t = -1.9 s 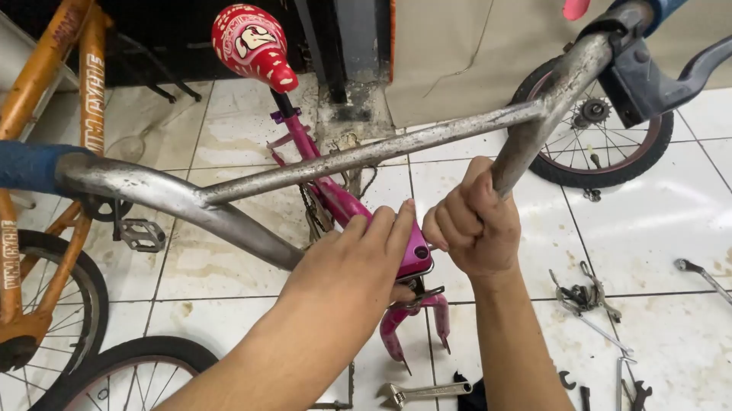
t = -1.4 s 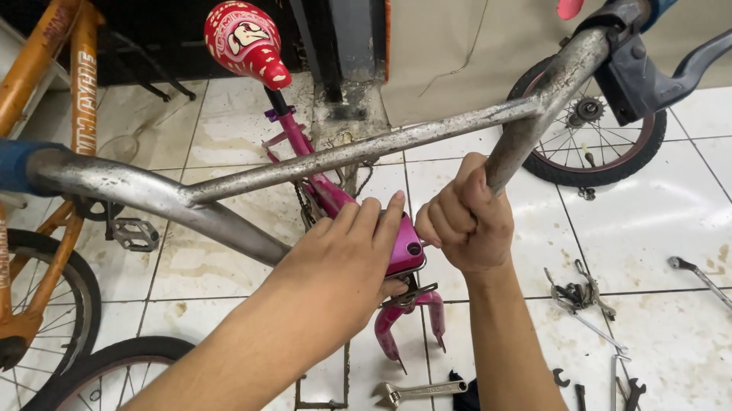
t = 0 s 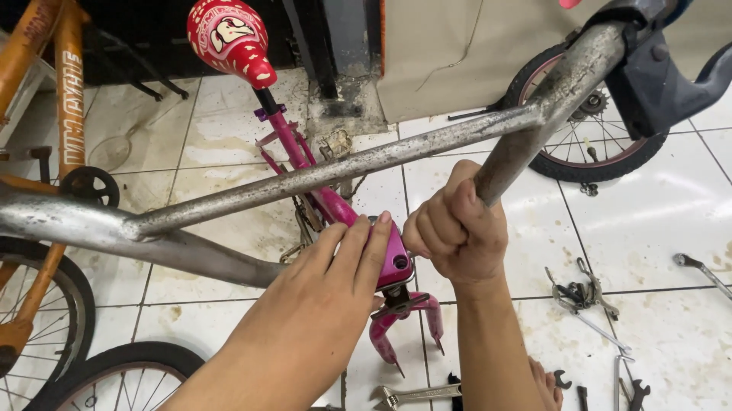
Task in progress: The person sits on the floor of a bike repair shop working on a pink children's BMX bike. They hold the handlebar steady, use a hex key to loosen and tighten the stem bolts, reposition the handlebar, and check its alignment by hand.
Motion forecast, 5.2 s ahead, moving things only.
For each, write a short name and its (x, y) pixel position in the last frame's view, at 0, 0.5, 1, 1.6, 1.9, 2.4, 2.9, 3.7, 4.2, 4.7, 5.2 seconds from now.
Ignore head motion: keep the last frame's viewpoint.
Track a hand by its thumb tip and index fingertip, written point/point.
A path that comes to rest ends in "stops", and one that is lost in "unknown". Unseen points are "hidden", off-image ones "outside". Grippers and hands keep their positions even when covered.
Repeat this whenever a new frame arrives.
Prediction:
silver BMX handlebar with blue grips: (341, 169) (342, 163) (344, 160) (342, 160) (335, 155) (332, 135) (337, 122) (353, 240) (304, 240) (306, 235) (308, 230)
left hand: (362, 299)/(380, 222) (353, 292)/(380, 216) (348, 287)/(381, 216) (344, 294)/(383, 221) (347, 294)/(383, 220) (350, 282)/(387, 211) (354, 271)/(388, 208) (368, 252)/(397, 202) (379, 239)/(404, 214) unknown
right hand: (466, 187)/(470, 214) (485, 182)/(469, 209) (459, 186)/(448, 200) (452, 212)/(437, 186) (414, 251)/(413, 222) (427, 276)/(431, 248) (424, 280)/(426, 261) (413, 348)/(413, 347) (343, 393)/(340, 376) (349, 389)/(343, 384) (351, 359)/(346, 354)

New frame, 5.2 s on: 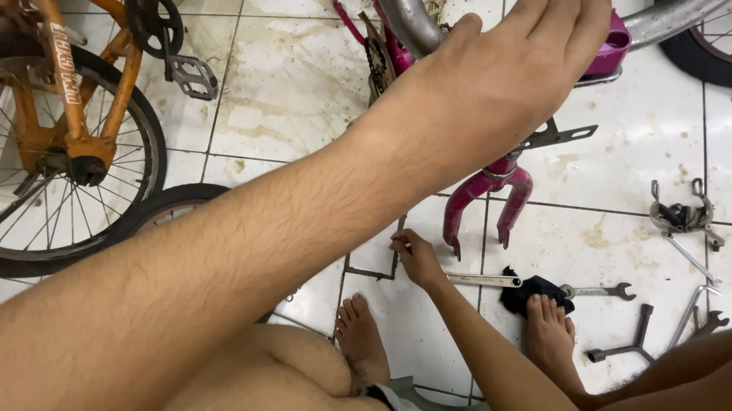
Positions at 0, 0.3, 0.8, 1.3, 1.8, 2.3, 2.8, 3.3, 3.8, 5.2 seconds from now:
silver BMX handlebar with blue grips: (426, 37) (422, 47) (422, 47) (429, 47) (433, 51) (422, 57) outside outside outside outside
small dark stem bolt: hidden hidden hidden hidden hidden hidden outside (577, 25) (551, 52) (539, 66)
left hand: (526, 52)/outside (515, 60)/outside (513, 67)/outside (523, 66)/(566, 1) (524, 67)/(560, 5) (516, 65)/(548, 6) (494, 76)/(533, 11) (478, 81)/(527, 5) (480, 76)/outside (463, 94)/(517, 11)
right hand: (398, 247)/(393, 242) (413, 240)/(408, 238) (416, 249)/(408, 253) (417, 252)/(415, 255) (412, 256)/(412, 257) (435, 245)/(427, 253) (583, 8)/outside (584, 64)/(573, 30) (555, 87)/(554, 45) outside

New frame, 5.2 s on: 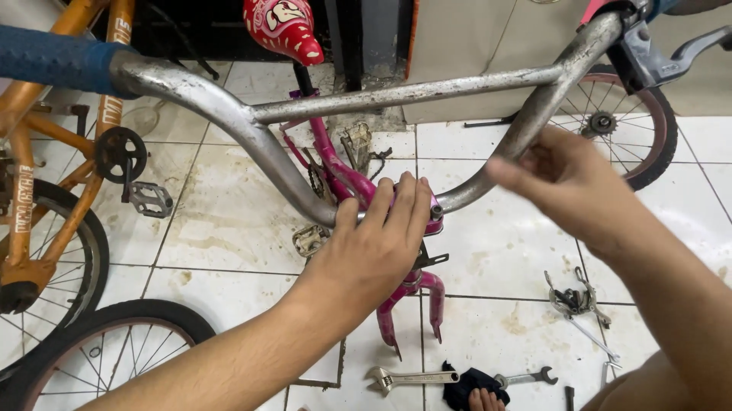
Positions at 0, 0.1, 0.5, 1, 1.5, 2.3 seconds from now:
silver BMX handlebar with blue grips: (406, 92) (407, 87) (387, 107) (388, 104) (390, 104) (428, 86)
left hand: (388, 222)/(415, 173) (388, 223)/(415, 173) (382, 236)/(412, 179) (402, 236)/(423, 180) (418, 232)/(428, 179) (438, 127)/(411, 49)
right hand: (507, 155)/(512, 163) (519, 151)/(490, 113) (560, 48)/(512, 74) (556, 44)/(518, 65) (559, 44)/(514, 65) (570, 40)/(523, 61)

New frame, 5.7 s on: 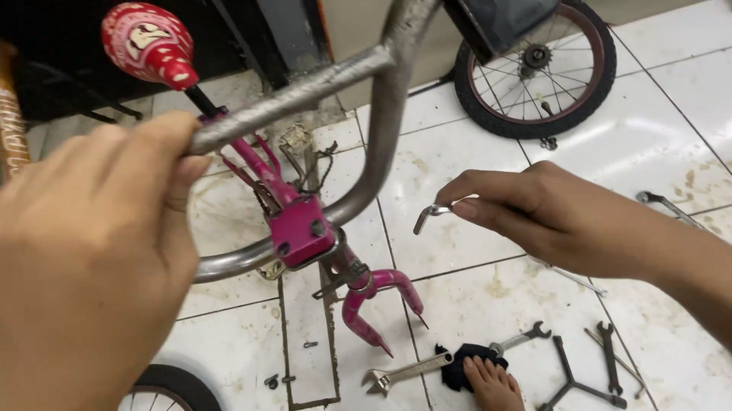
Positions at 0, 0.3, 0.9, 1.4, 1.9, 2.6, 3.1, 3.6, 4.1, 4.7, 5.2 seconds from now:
silver BMX handlebar with blue grips: (217, 134) (218, 143) (205, 149) (201, 151) (204, 152) (210, 149) (214, 149) (217, 147) (216, 142) (213, 150) (210, 160)
long silver hex key: (440, 210) (351, 204) (291, 204) (291, 214) (337, 204) (361, 283) (217, 349) (194, 315) (242, 240) (337, 255) (303, 205)
left hand: (186, 158)/(180, 121) (194, 161)/(189, 127) (188, 164)/(174, 134) (186, 163)/(171, 137) (188, 162)/(177, 139) (194, 163)/(182, 143) (199, 161)/(187, 161) (199, 167)/(197, 178) (203, 163)/(192, 165) (197, 165)/(198, 161) (196, 179)/(191, 157)
right hand: (464, 209)/(441, 222) (370, 218)/(375, 208) (302, 201)/(305, 199) (304, 213)/(302, 211) (311, 230)/(302, 191) (392, 342)/(330, 313) outside (233, 327)/(186, 265) (301, 226)/(280, 224) (366, 230)/(333, 229) (314, 221)/(296, 205)

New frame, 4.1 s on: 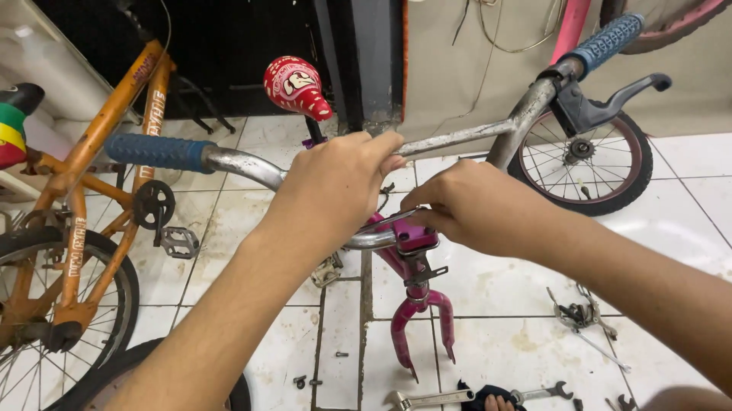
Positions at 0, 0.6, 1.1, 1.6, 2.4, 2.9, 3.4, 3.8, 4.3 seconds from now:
silver BMX handlebar with blue grips: (409, 147) (401, 152) (399, 158) (396, 154) stops
long silver hex key: (383, 223) (466, 243) (439, 205) (423, 212) (433, 227) (434, 226) (433, 219) (453, 209) (544, 207)
left hand: (399, 158)/(384, 159) (390, 160)/(384, 158) (387, 168)/(386, 154) (391, 220)/(381, 135) (384, 226)/(380, 136) (393, 234)/(378, 134) (388, 228)/(381, 127) (388, 225)/(378, 133) (386, 233)/(375, 133)
right hand: (433, 220)/(413, 217) (494, 228)/(469, 223) (446, 218)/(433, 204) (432, 213)/(429, 214) (434, 237)/(427, 233) (432, 239)/(428, 235) (433, 239)/(426, 228) (429, 222)/(423, 220) (437, 226)/(417, 219)

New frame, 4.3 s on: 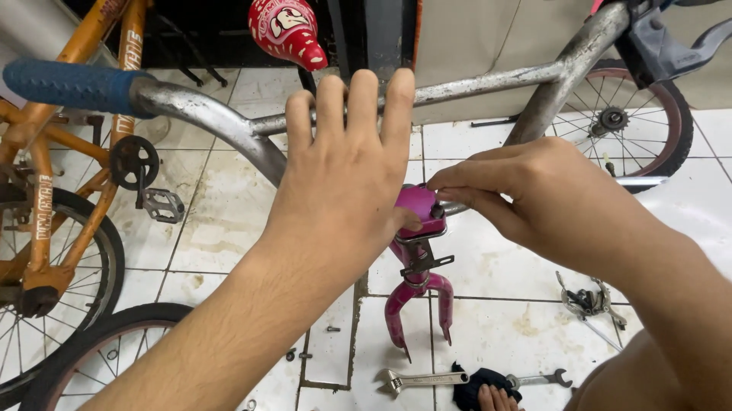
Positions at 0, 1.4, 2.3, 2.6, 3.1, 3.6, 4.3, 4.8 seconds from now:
silver BMX handlebar with blue grips: (417, 97) (421, 99) (434, 96) (439, 92) (434, 97) (423, 103) (419, 103) (417, 105)
long silver hex key: (623, 182) (628, 181) (539, 201) (543, 263) (394, 278) (373, 281) (410, 242) (508, 212)
left hand: (401, 207)/(396, 71) (404, 202)/(403, 77) (435, 215)/(418, 73) (433, 208)/(420, 71) (398, 191)/(415, 72) (404, 197)/(403, 79) (398, 201)/(404, 81) (403, 205)/(406, 86)
right hand: (468, 202)/(443, 191) (459, 199)/(448, 196) (581, 262)/(554, 211) (532, 339)/(526, 290) (373, 395)/(368, 295) (450, 219)/(427, 200) (465, 192)/(457, 184) (483, 172)/(461, 146)

